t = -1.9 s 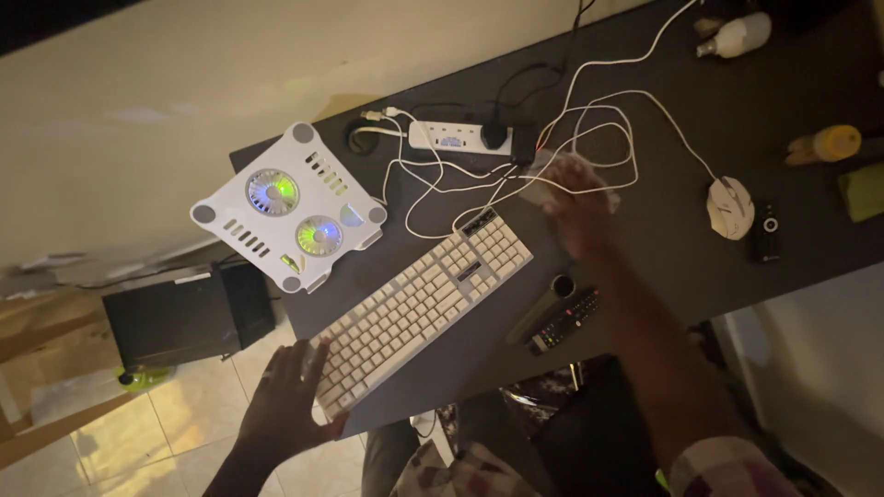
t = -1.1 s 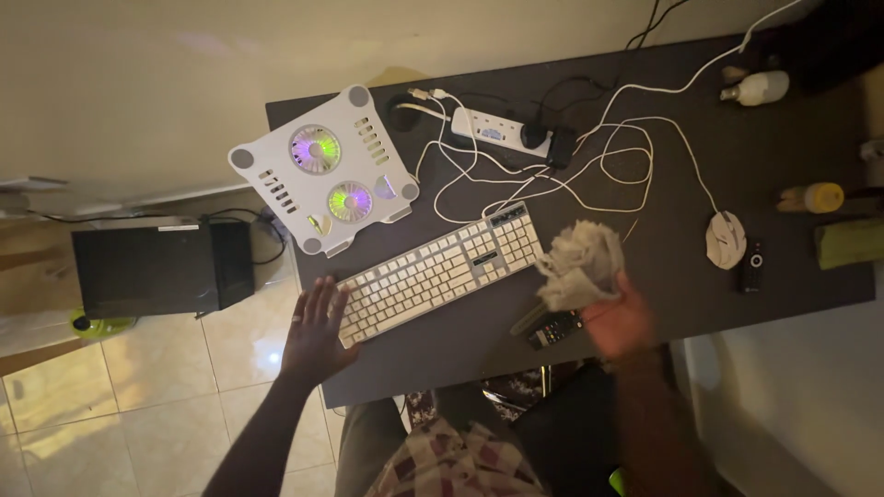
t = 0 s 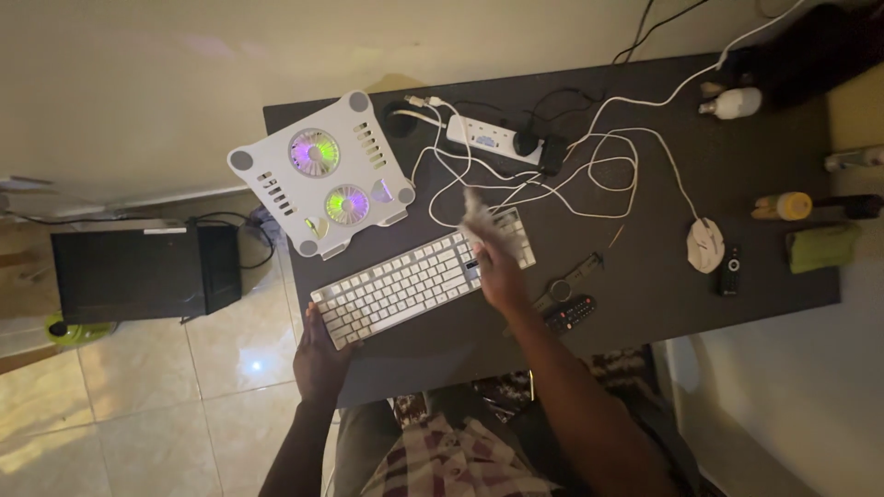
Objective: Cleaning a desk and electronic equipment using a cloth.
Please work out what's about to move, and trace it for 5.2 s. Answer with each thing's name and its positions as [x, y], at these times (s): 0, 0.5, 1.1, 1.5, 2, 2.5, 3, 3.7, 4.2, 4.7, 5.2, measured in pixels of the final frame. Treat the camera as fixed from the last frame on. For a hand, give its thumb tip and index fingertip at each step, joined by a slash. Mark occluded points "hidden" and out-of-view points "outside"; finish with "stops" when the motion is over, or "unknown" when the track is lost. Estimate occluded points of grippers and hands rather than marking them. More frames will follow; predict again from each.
grey-white cloth: [486, 226] [564, 264] [439, 277] [379, 324] [345, 359] [355, 337] [344, 327] [352, 346] [408, 291] [364, 358] [383, 276]
white keyboard: [423, 279] [419, 284] [403, 295] [416, 304] [421, 298] [421, 298] [421, 298] [415, 287] [404, 301] [411, 298] [400, 299]
left hand: [359, 344]/[312, 303] [368, 347]/[307, 310] [321, 343]/[297, 327] [314, 363]/[323, 339] [297, 343]/[335, 334] [326, 352]/[322, 337] [337, 366]/[328, 344] [357, 362]/[315, 328] [369, 364]/[317, 330] [352, 353]/[325, 329] [379, 347]/[311, 329]
right hand: [478, 243]/[474, 223] [582, 275]/[569, 252] [405, 301]/[417, 274] [350, 355]/[359, 328] [376, 350]/[357, 341] [387, 348]/[401, 311] [353, 363]/[339, 324] [356, 378]/[337, 356] [402, 314]/[401, 300] [366, 395]/[357, 371] [384, 300]/[386, 272]

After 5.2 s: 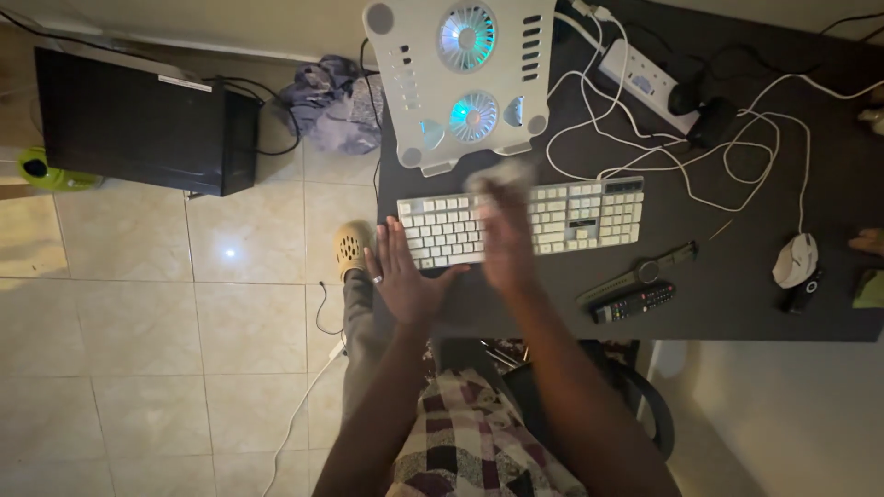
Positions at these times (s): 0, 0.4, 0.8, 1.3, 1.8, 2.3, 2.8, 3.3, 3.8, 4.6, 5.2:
grey-white cloth: [500, 185] [480, 243] [602, 205] [533, 219] [555, 219] [513, 156] [660, 99] [702, 78] [698, 114] [651, 33] [713, 95]
white keyboard: [522, 224] [525, 222] [524, 222] [526, 225] [542, 224] [548, 223] [561, 216] [548, 214] stops
left hand: [468, 267]/[393, 224] [457, 264]/[395, 224] [472, 269]/[395, 225] [473, 267]/[394, 223] [475, 296]/[408, 234] [464, 307]/[417, 241] [471, 311]/[432, 242] [465, 282]/[417, 221] [471, 296]/[420, 234] [474, 289]/[416, 221] [473, 271]/[416, 211]
right hand: [495, 216]/[504, 181] [469, 285]/[465, 256] [619, 239]/[611, 211] [506, 262]/[513, 233] [589, 221]/[568, 204] [491, 183]/[500, 142] [618, 115]/[628, 81] [653, 92]/[702, 53] [640, 127]/[699, 98] [605, 83]/[634, 28] [677, 120]/[709, 79]

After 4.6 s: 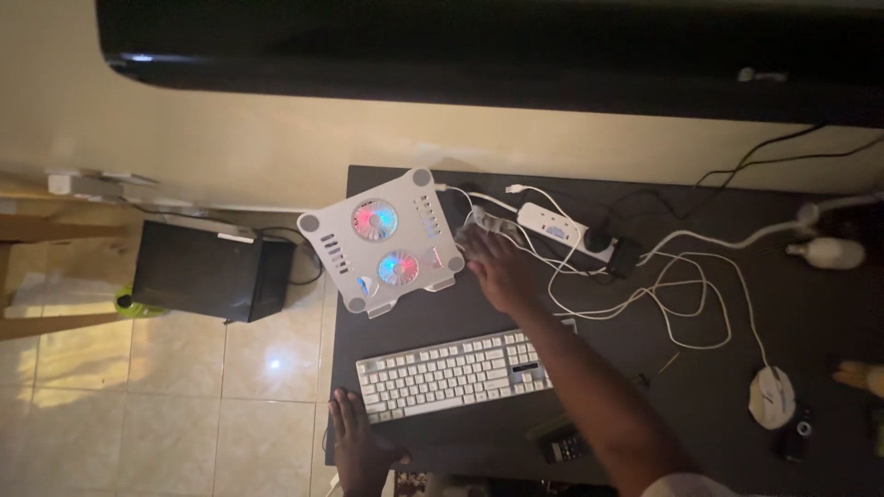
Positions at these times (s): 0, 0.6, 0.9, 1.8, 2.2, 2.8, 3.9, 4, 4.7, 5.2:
grey-white cloth: [488, 231] [557, 261] [546, 295] [749, 446] outside [718, 479] [742, 496] outside outside [733, 487]
smartwatch: hidden hidden hidden hidden [582, 430] [545, 423] [515, 428] stops
wooden toothpick: [667, 363] [667, 363] [667, 363] [667, 363] [667, 363] [667, 363] [667, 363] [667, 363] [612, 360] [589, 351]
left hand: [410, 458]/[350, 392] [407, 437]/[343, 382] [380, 412]/[334, 374] [678, 458]/[667, 429] [616, 414]/[617, 387] [565, 423]/[558, 400] [636, 411]/[615, 404] [671, 396]/[652, 384] [648, 386]/[618, 379] [577, 468]/[573, 428]
right hand: [469, 266]/[472, 230] [538, 282]/[546, 251] [564, 320]/[559, 297] [772, 467]/[767, 441] outside outside outside outside outside outside/[749, 495]

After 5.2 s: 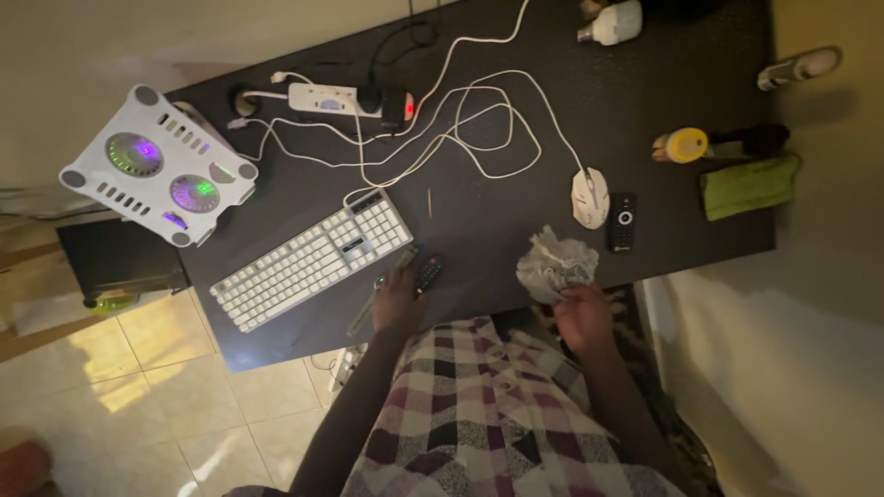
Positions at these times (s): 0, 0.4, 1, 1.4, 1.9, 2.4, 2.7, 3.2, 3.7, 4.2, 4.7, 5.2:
grey-white cloth: [557, 265] [465, 259] [430, 239] [457, 242] [474, 232] [480, 189] [533, 198] [511, 202] [513, 216] [532, 229] [532, 241] [526, 226]
long black remote: [418, 280] [375, 285] [352, 303] [364, 284] stops
white wired mouse: [590, 197] [590, 197] [590, 197] [590, 197] [590, 197] [590, 197] [590, 197] [590, 197] [585, 192] [481, 268] [454, 261] [479, 233]
small black remote: [623, 222] [623, 222] [623, 222] [623, 222] [623, 222] [623, 222] [623, 222] [623, 222] [623, 222] [623, 222] [623, 222] [632, 205]
left hand: [422, 297]/[414, 267] [386, 302]/[373, 274] [403, 281]/[404, 267] [405, 289]/[408, 260] [409, 291]/[415, 259] [426, 300]/[417, 256] [444, 292]/[437, 251] [507, 242]/[504, 217] [592, 211]/[607, 186] [469, 270]/[493, 254] [449, 283]/[471, 255] [559, 254]/[562, 243]
right hand: [569, 289]/[572, 266] [482, 286]/[481, 257] [419, 269]/[409, 243] [440, 268]/[442, 234] [456, 254]/[466, 220] [462, 210]/[475, 174] [504, 205]/[531, 176] [483, 230]/[498, 192] [495, 263]/[502, 233] [508, 256]/[522, 216] [509, 266]/[517, 232] [506, 252]/[531, 226]

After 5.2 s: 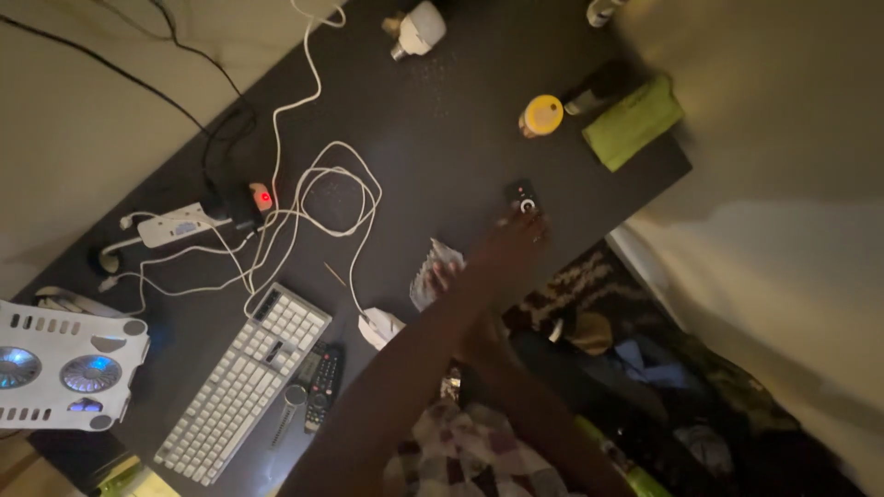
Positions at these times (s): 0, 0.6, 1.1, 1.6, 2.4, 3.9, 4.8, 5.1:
grey-white cloth: [437, 273] [512, 265] [456, 183] [517, 243] [451, 171] [467, 58] [504, 24] [467, 76]
small black remote: [525, 204] [432, 278] [409, 308] [398, 298] stops
yellow-capped bottle: [541, 116] [541, 116] [541, 116] [524, 121] [468, 279] [468, 271] stops
dark bottle: [599, 88] [599, 88] [599, 88] [599, 88] [599, 88] [489, 216] [506, 180] [506, 180]
white light bulb: [420, 30] [420, 30] [420, 30] [420, 30] [420, 30] [420, 30] [420, 30] [398, 35]
left hand: [476, 290]/[477, 275] [451, 285]/[437, 258] [430, 294]/[388, 276] [537, 146]/[533, 109] [489, 286]/[470, 242] [500, 218]/[481, 188] [429, 186]/[419, 154] [408, 49]/[386, 12]
right hand: [429, 308]/[440, 273] [489, 291]/[497, 264] [436, 217]/[447, 173] [487, 262]/[495, 237] [441, 201]/[440, 156] [442, 86]/[450, 37] [474, 62]/[486, 0] [463, 118]/[449, 63]

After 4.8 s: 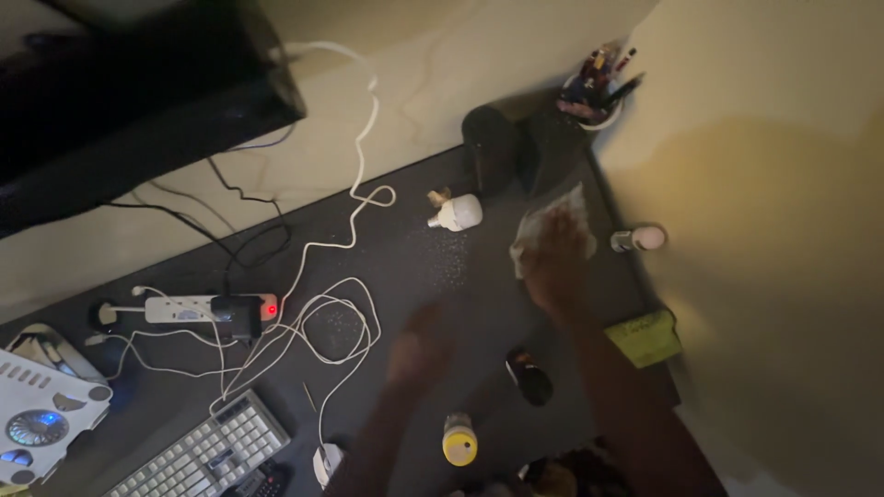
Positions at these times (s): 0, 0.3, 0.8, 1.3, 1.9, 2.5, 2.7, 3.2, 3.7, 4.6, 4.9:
grey-white cloth: [552, 232] [510, 260] [482, 248] [445, 262] [410, 270] [389, 316] [371, 326] [360, 335] [278, 301] [176, 272] [266, 253]
white light bulb: [457, 214] [463, 204] [389, 378] [467, 366] [484, 356] [476, 354] stops
tangled white cables: [326, 331] [326, 331] [326, 331] [326, 331] [326, 331] [314, 321] [321, 316] [299, 329] [274, 388] [315, 361] [323, 356]
left hand: [446, 338]/[446, 307] [468, 222]/[460, 190] [397, 379]/[371, 359] [457, 391]/[445, 346] [452, 385]/[454, 348] [340, 348]/[330, 325] [341, 354]/[336, 335] [307, 372]/[303, 355] [263, 436]/[262, 438] [314, 387]/[312, 378] [320, 376]/[317, 357]
right hand: [518, 249]/[543, 210] [495, 291]/[498, 245] [462, 283]/[462, 237] [439, 296]/[421, 256] [405, 305]/[393, 261] [383, 355]/[373, 308] [367, 372]/[354, 326] [351, 377]/[341, 332] [280, 339]/[262, 295] [204, 295]/[159, 280] [268, 284]/[244, 252]

